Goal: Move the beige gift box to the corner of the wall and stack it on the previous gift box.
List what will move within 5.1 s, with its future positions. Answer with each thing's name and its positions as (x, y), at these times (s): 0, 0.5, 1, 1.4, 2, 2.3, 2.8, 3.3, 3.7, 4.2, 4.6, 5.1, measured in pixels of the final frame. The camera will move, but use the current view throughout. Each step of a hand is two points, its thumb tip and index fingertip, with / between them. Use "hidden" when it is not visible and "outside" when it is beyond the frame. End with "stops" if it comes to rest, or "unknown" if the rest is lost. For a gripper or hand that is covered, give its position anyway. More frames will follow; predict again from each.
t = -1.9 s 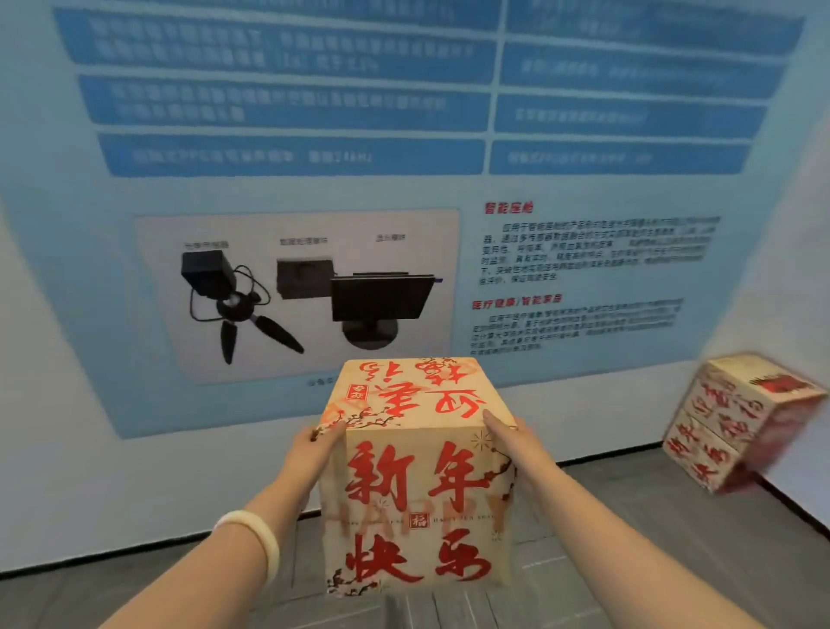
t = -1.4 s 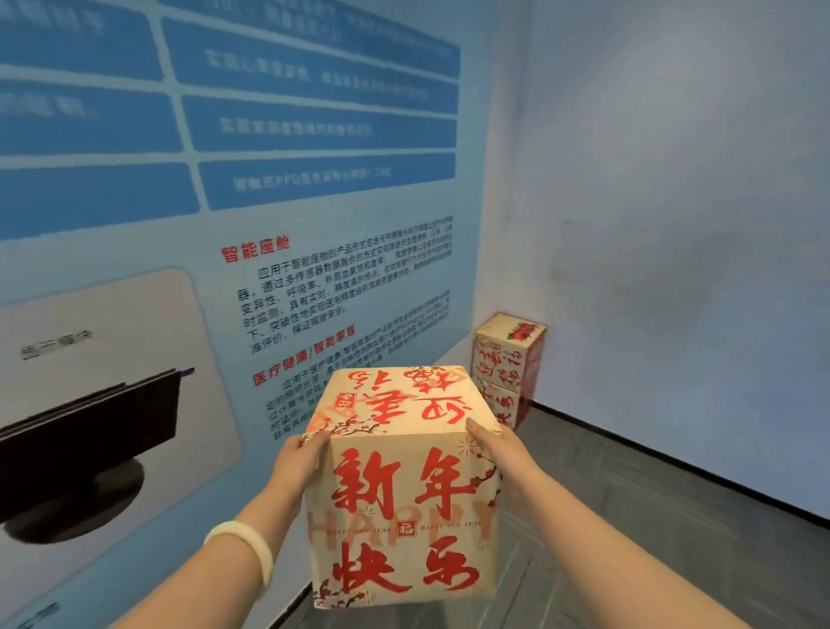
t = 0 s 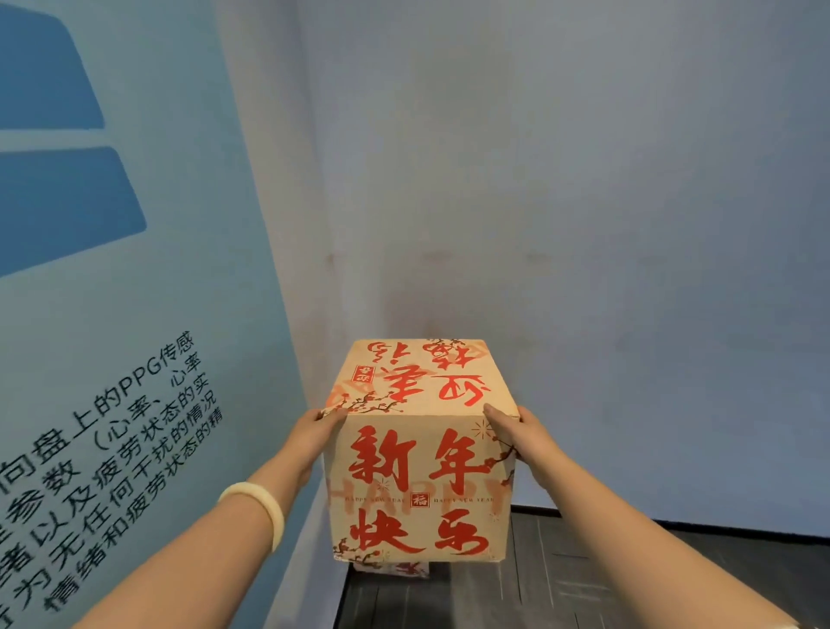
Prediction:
beige gift box with red 新年快乐 lettering: (419, 447) (400, 366) (392, 383) (388, 392) (391, 396) (391, 396) (391, 396) (397, 397) (390, 399) stops
left hand: (344, 404)/(343, 413) (346, 364)/(345, 364) (343, 382)/(341, 380) (343, 389)/(342, 389) (328, 408)/(328, 411) (340, 447)/(329, 440) (346, 462)/(348, 458) (340, 467)/(346, 462) (339, 469)/(338, 464) stops
right hand: (485, 404)/(490, 407) (437, 364)/(448, 358) (416, 384)/(425, 377) (412, 396)/(429, 390) (415, 426)/(445, 420) (418, 464)/(443, 451) (410, 478)/(431, 463) (410, 480)/(427, 465) (409, 483)/(423, 466) (412, 483)/(425, 469) (413, 484)/(427, 470) (419, 476)/(424, 470)

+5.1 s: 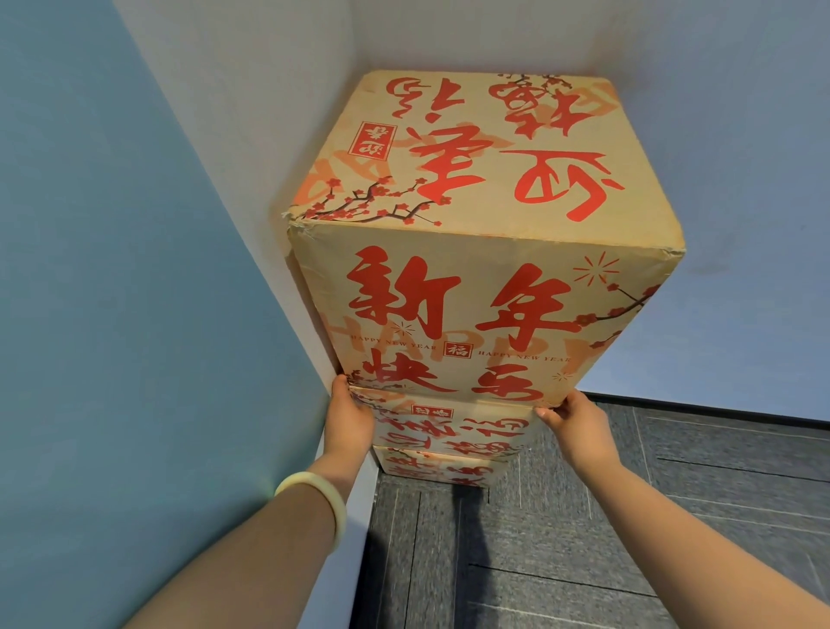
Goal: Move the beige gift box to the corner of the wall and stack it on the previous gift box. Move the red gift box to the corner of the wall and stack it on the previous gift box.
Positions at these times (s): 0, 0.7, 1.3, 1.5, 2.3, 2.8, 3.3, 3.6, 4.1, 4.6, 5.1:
beige gift box with red 新年快乐 lettering: (477, 236) (480, 235) (480, 235) (481, 236) (477, 235) (470, 217) (470, 217) (470, 217) hidden hidden hidden
left hand: (362, 392)/(362, 374) (365, 390)/(366, 376) (365, 395)/(367, 375) (371, 387)/(372, 374) (365, 385)/(368, 377) (379, 397)/(354, 378) (622, 425)/(588, 407) outside unknown
right hand: (539, 406)/(543, 390) (538, 407)/(544, 387) (539, 405)/(545, 387) (541, 405)/(546, 387) (538, 406)/(545, 387) (540, 432)/(575, 396) outside/(808, 484) unknown

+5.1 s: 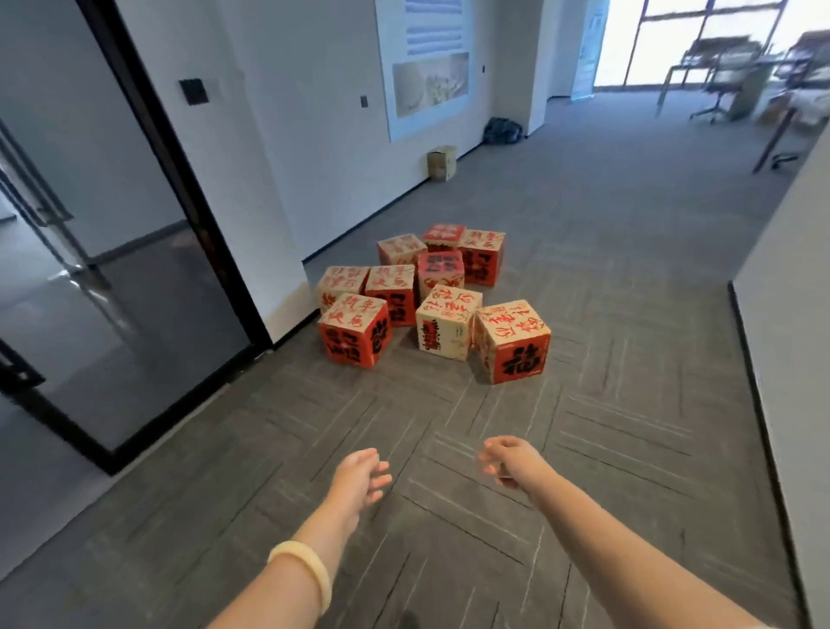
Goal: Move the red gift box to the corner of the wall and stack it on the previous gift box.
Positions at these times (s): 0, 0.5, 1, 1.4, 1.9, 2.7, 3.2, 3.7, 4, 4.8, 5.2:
red gift box with black 福 character: (512, 341) (512, 341) (512, 341) (512, 341) (511, 341) (515, 282) (468, 225) (405, 255) (397, 324) hidden hidden
left hand: (373, 459)/(378, 451) (467, 319)/(468, 321) (499, 271)/(493, 276) (508, 275)/(497, 280) (507, 327)/(487, 333) (502, 253)/(491, 260) (467, 172)/(456, 178) (429, 194)/(400, 198) (446, 246)/(412, 270) unknown
right hand: (487, 447)/(483, 451) (558, 341)/(553, 343) (570, 279)/(567, 283) (559, 284)/(561, 287) (542, 323)/(553, 324) (546, 243)/(552, 246) (502, 172)/(500, 164) (443, 178)/(424, 166) (419, 217)/(381, 202) unknown

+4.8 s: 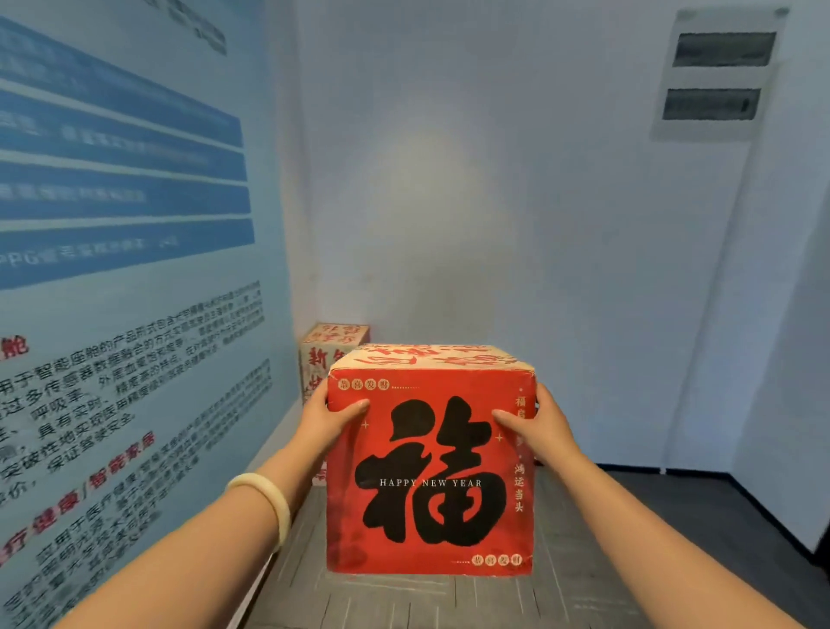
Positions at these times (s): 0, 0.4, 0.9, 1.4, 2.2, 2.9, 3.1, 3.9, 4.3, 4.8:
red gift box with black 福 character: (431, 460) (344, 363) (346, 321) (337, 291) (331, 290) (328, 290) (329, 292) (338, 302) stops
left hand: (369, 399)/(350, 375) (307, 323)/(299, 310) (316, 303)/(309, 290) (313, 281)/(306, 272) (310, 293)/(304, 287) (309, 296)/(300, 289) (309, 301)/(299, 295) (309, 338)/(305, 330) (305, 337)/(304, 330) (305, 344)/(303, 334)
right hand: (491, 405)/(516, 377) (390, 329)/(410, 315) (377, 304)/(387, 290) (361, 281)/(371, 271) (354, 293)/(361, 290) (347, 300)/(359, 291) (345, 306)/(358, 297) (355, 341)/(359, 338) stops

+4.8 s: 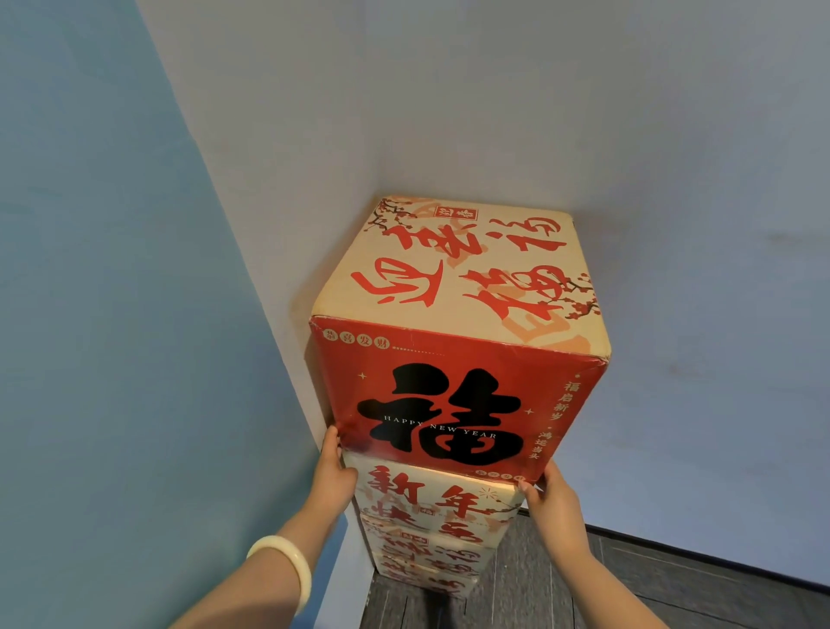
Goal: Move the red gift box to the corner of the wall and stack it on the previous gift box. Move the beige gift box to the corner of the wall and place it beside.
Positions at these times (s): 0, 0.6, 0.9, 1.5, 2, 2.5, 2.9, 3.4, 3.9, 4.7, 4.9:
left hand: (362, 465)/(353, 423) (366, 466)/(350, 418) (366, 465)/(351, 418) (363, 466)/(347, 421) (366, 463)/(348, 422) (370, 481)/(355, 438) (394, 522)/(392, 494) outside unknown
right hand: (522, 479)/(523, 453) (518, 480)/(523, 449) (518, 482)/(526, 452) (515, 484)/(525, 452) (514, 492)/(522, 455) (522, 511)/(544, 470) (561, 572)/(573, 538) outside unknown

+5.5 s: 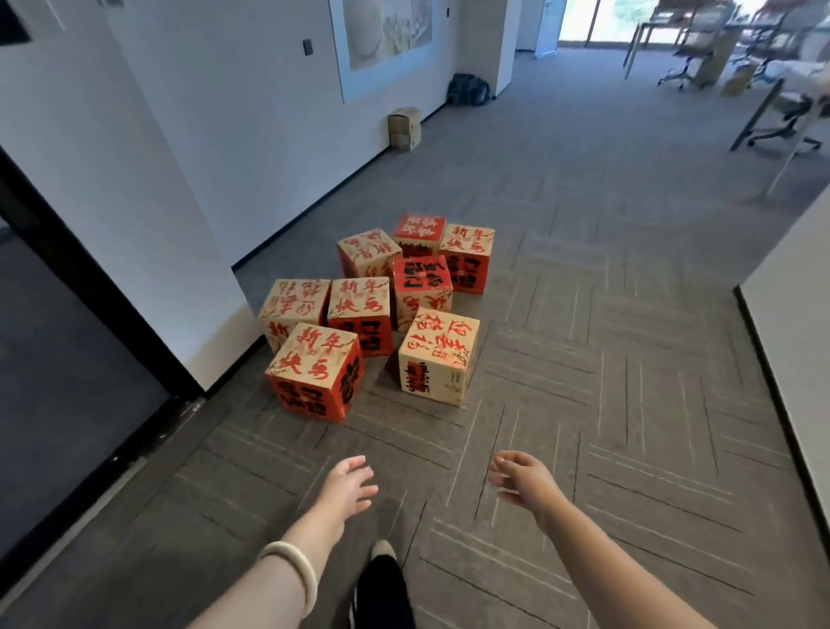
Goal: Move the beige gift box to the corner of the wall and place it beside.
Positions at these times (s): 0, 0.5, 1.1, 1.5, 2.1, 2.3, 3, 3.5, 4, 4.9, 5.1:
beige gift box with black calligraphy: (438, 355) (438, 355) (438, 355) (446, 356) (456, 338) (475, 315) (561, 250) (665, 271) outside hidden hidden
left hand: (368, 473)/(367, 461) (392, 312)/(390, 310) (423, 290)/(418, 292) (414, 332)/(402, 331) (427, 311)/(423, 312) (445, 282)/(442, 283) (534, 177)/(532, 188) (660, 148)/(662, 173) outside unknown
right hand: (498, 461)/(492, 461) (486, 340)/(484, 342) (481, 310)/(483, 316) (459, 346)/(473, 353) (473, 328)/(479, 330) (492, 304)/(499, 307) (590, 209)/(598, 217) (725, 214)/(729, 230) outside unknown

